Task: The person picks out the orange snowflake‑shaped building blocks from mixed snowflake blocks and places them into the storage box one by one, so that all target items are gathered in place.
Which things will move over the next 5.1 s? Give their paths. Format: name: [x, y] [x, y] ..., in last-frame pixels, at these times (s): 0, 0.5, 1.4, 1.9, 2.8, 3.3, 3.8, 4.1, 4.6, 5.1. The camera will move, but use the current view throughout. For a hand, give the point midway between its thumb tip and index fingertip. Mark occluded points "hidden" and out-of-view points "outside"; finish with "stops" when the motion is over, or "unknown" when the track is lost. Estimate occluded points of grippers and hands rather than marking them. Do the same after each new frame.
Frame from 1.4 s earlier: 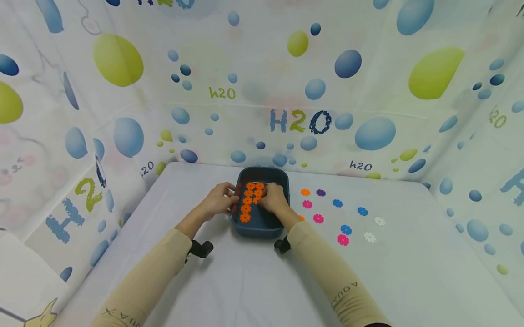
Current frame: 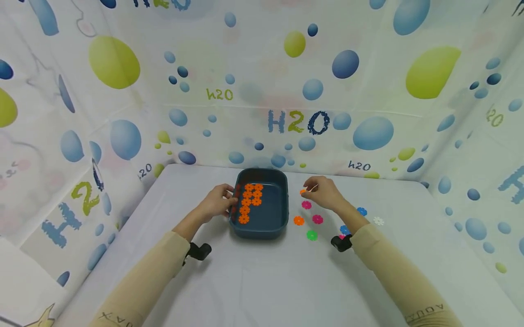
orange snowflake block: [304, 192] [304, 192] [304, 192] [306, 193] [301, 194] [280, 200] [262, 203] [257, 205] [256, 209] [255, 210]
right hand: [296, 191] [305, 190] [299, 193] [301, 191] [296, 192] [276, 198] [257, 200] [253, 202] [252, 206] [251, 209]

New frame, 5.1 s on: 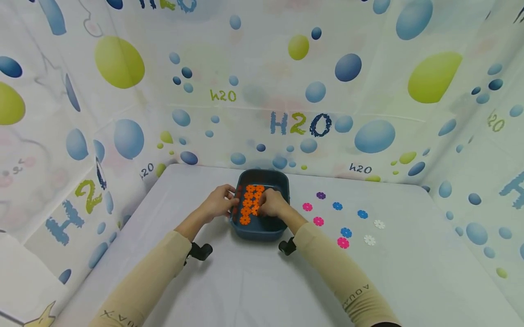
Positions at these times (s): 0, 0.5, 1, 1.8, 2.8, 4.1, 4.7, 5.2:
orange snowflake block: [300, 222] [300, 222] [300, 222] [300, 222] [300, 221] [302, 223] [295, 213] [272, 210]
right hand: [252, 210] [253, 211] [253, 211] [270, 201] [296, 219] [298, 220] [291, 211] [268, 208]

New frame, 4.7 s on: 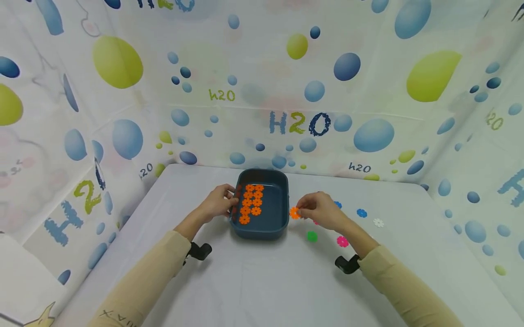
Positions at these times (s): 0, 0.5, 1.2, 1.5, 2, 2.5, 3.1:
orange snowflake block: [295, 213] [271, 209] [258, 217] [256, 218] [255, 219] [255, 219] hidden
right hand: [291, 210] [267, 208] [252, 214] [251, 216] stops

